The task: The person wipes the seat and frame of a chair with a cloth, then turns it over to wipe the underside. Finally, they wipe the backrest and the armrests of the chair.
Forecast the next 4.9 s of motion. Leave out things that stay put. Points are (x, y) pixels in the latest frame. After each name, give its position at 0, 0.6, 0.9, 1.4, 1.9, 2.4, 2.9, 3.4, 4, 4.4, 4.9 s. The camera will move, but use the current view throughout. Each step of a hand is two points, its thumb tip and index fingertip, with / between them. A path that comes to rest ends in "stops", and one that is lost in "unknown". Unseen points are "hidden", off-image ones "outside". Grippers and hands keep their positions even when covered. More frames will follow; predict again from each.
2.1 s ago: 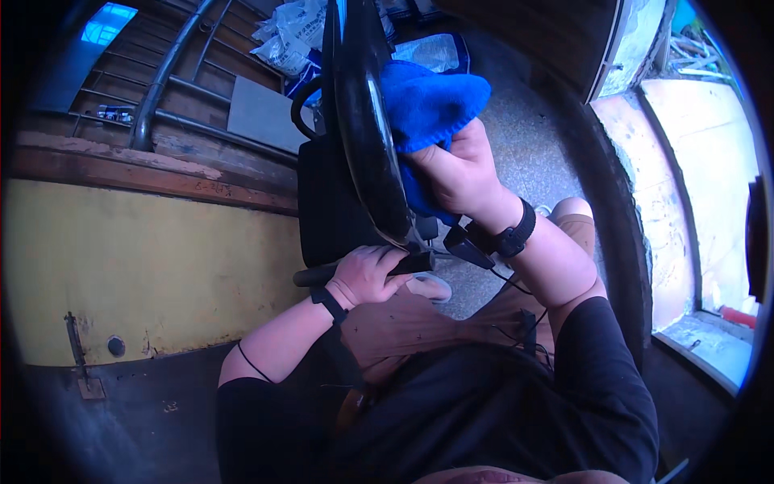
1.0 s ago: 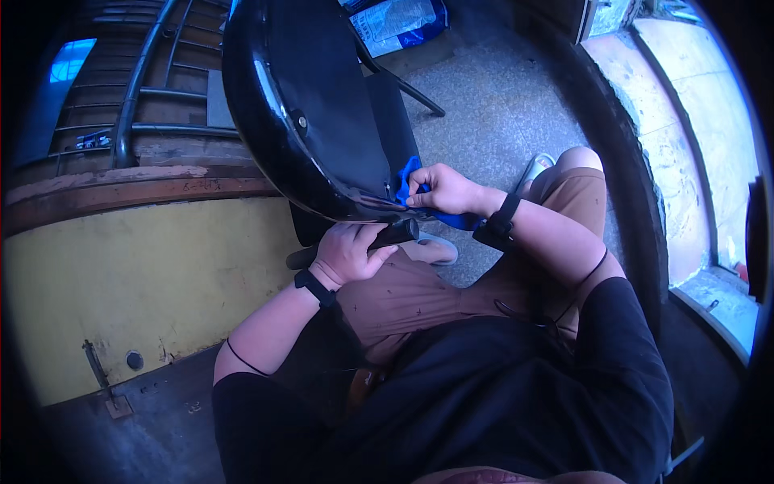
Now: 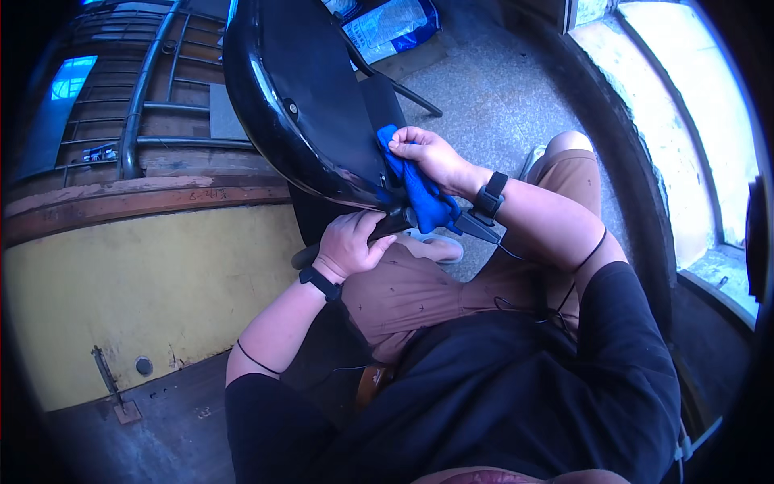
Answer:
blue cloth: (417, 188) (414, 201) (417, 200) (401, 199) (391, 171) (394, 172) (391, 168) (386, 167) (332, 122) (385, 168) (389, 180)
right hand: (390, 149)/(391, 153) (383, 181)/(384, 181) (388, 185)/(390, 183) (388, 202)/(388, 200) (396, 193)/(401, 181) (400, 193)/(400, 179) (401, 192)/(401, 180) (392, 191)/(397, 178) (335, 158)/(351, 132) (392, 182)/(399, 170) (390, 184)/(395, 170)

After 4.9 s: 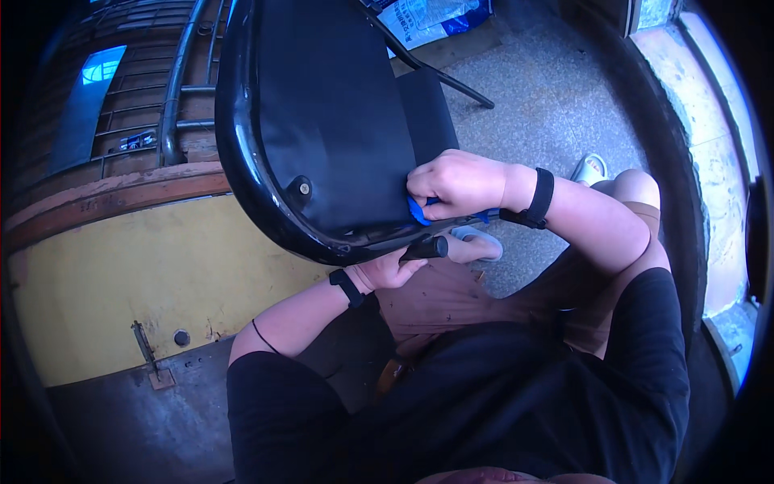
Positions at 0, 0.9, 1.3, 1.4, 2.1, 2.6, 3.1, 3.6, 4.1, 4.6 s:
blue cloth: (420, 211) (383, 206) (336, 202) (321, 202) (310, 155) (363, 46) outside (395, 33) (410, 49) (426, 99)
left hand: (422, 262)/(424, 232) (431, 260)/(449, 229) (424, 265)/(436, 239) (424, 267)/(435, 241) (425, 261)/(428, 230) (427, 259)/(432, 231) (435, 258)/(444, 235) (422, 271)/(426, 231) (415, 279)/(422, 257) (424, 262)/(428, 242)
right hand: (420, 213)/(427, 200) (389, 214)/(395, 203) (345, 220)/(356, 203) (335, 221)/(347, 202) (297, 163)/(310, 146) outside outside outside (390, 13)/(387, 11) (394, 68)/(389, 68)

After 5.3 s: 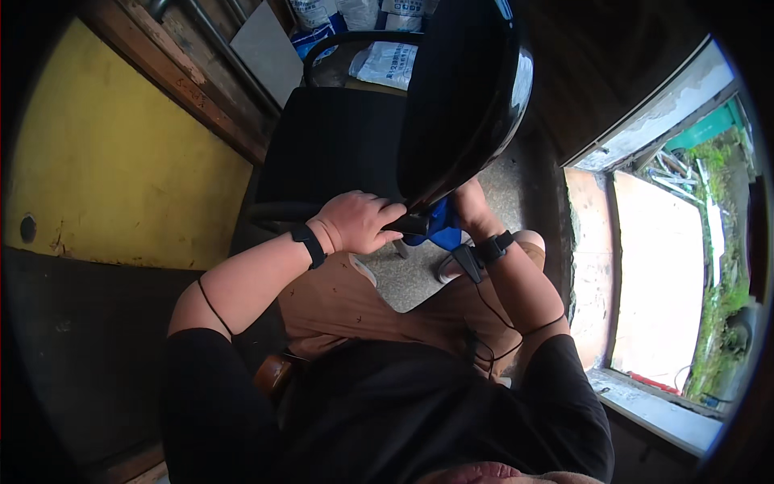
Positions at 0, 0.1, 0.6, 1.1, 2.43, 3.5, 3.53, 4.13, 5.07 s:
blue cloth: (440, 225) (436, 240) (442, 234) (581, 96) (446, 207) (474, 182) (475, 179) (543, 0) (514, 51)
left hand: (397, 235)/(398, 211) (400, 232)/(402, 207) (400, 235)/(402, 210) (402, 230)/(406, 205) (411, 223)/(392, 206) (410, 208)/(403, 205) (411, 208)/(404, 205) (429, 223)/(422, 200) (414, 227)/(402, 204)
right hand: (439, 173)/(431, 165) (446, 187)/(437, 175) (460, 200)/(459, 194) (637, 45)/(641, 28) (431, 239)/(420, 237) (428, 182)/(482, 154) (432, 178)/(492, 149) (510, 11)/(529, 2) (463, 122)/(477, 78)

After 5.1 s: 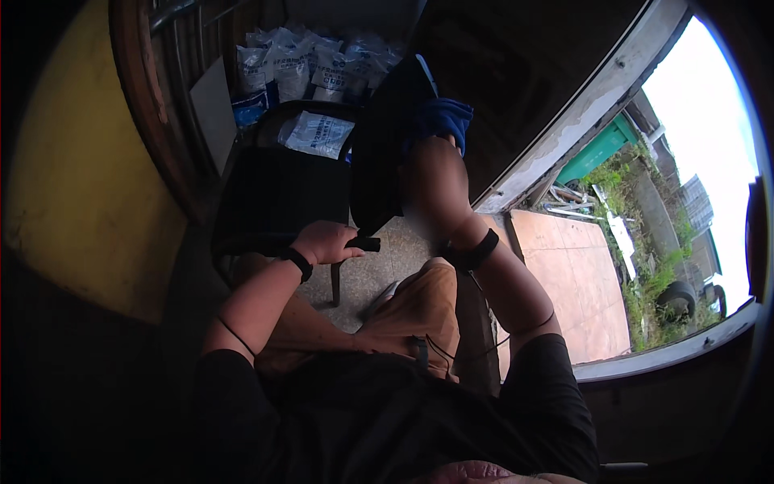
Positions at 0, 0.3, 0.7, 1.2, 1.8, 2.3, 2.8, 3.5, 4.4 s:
blue cloth: (438, 123) (408, 118) (402, 94) (385, 110) (394, 142) (415, 96) (385, 119) (420, 211) (403, 242)
left hand: (361, 256)/(348, 242) (326, 283)/(319, 266) (318, 292)/(314, 273) (331, 278)/(335, 270) (313, 297)/(308, 277) (318, 294)/(312, 276) (318, 292)/(310, 281) (327, 286)/(321, 267) (330, 279)/(325, 264)
right hand: (406, 167)/(416, 140) (399, 140)/(402, 125) (400, 74)/(401, 67) (377, 98)/(368, 94) (405, 132)/(392, 134) (420, 77)/(405, 75) (386, 109)/(375, 109) (394, 226)/(404, 190) (384, 254)/(382, 238)

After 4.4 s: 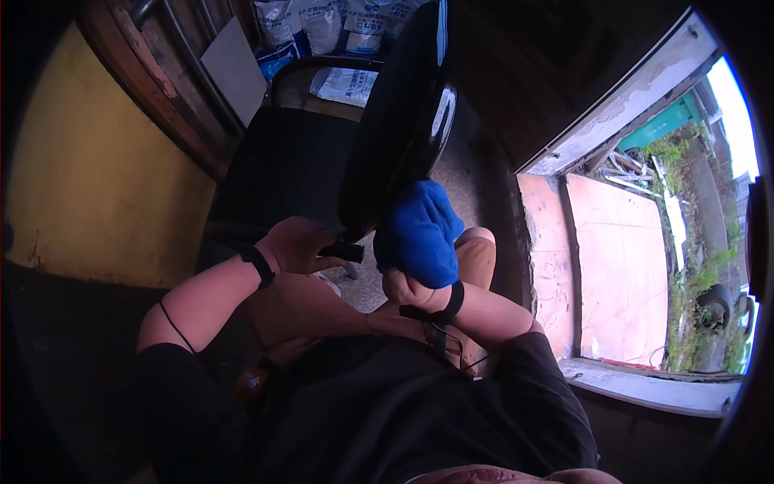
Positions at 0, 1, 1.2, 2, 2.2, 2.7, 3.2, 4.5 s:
blue cloth: (418, 232) (418, 203) (414, 183) (394, 119) (373, 166) (386, 237) (396, 243) (470, 128)
right hand: (392, 248)/(392, 226) (369, 224)/(368, 197) (359, 212)/(359, 184) (365, 100)/(360, 97) (357, 141)/(350, 138) (368, 206)/(356, 201) (402, 208)/(374, 209) (421, 146)/(423, 129)

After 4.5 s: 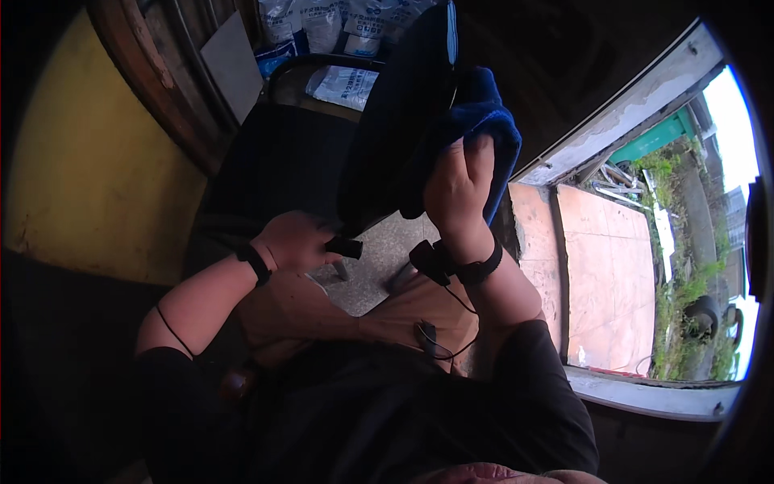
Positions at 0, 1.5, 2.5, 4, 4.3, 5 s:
blue cloth: (478, 131) (350, 229) (392, 236) (422, 134) (414, 93) (388, 142)
left hand: (339, 257)/(328, 239) (332, 258)/(342, 235) (337, 255)/(327, 234) (320, 262)/(327, 239) (305, 257)/(311, 236) (322, 256)/(331, 232)
right hand: (428, 145)/(431, 129) (328, 251)/(327, 238) (374, 251)/(363, 243) (405, 126)/(412, 110) (379, 92)/(385, 81) (368, 165)/(365, 165)

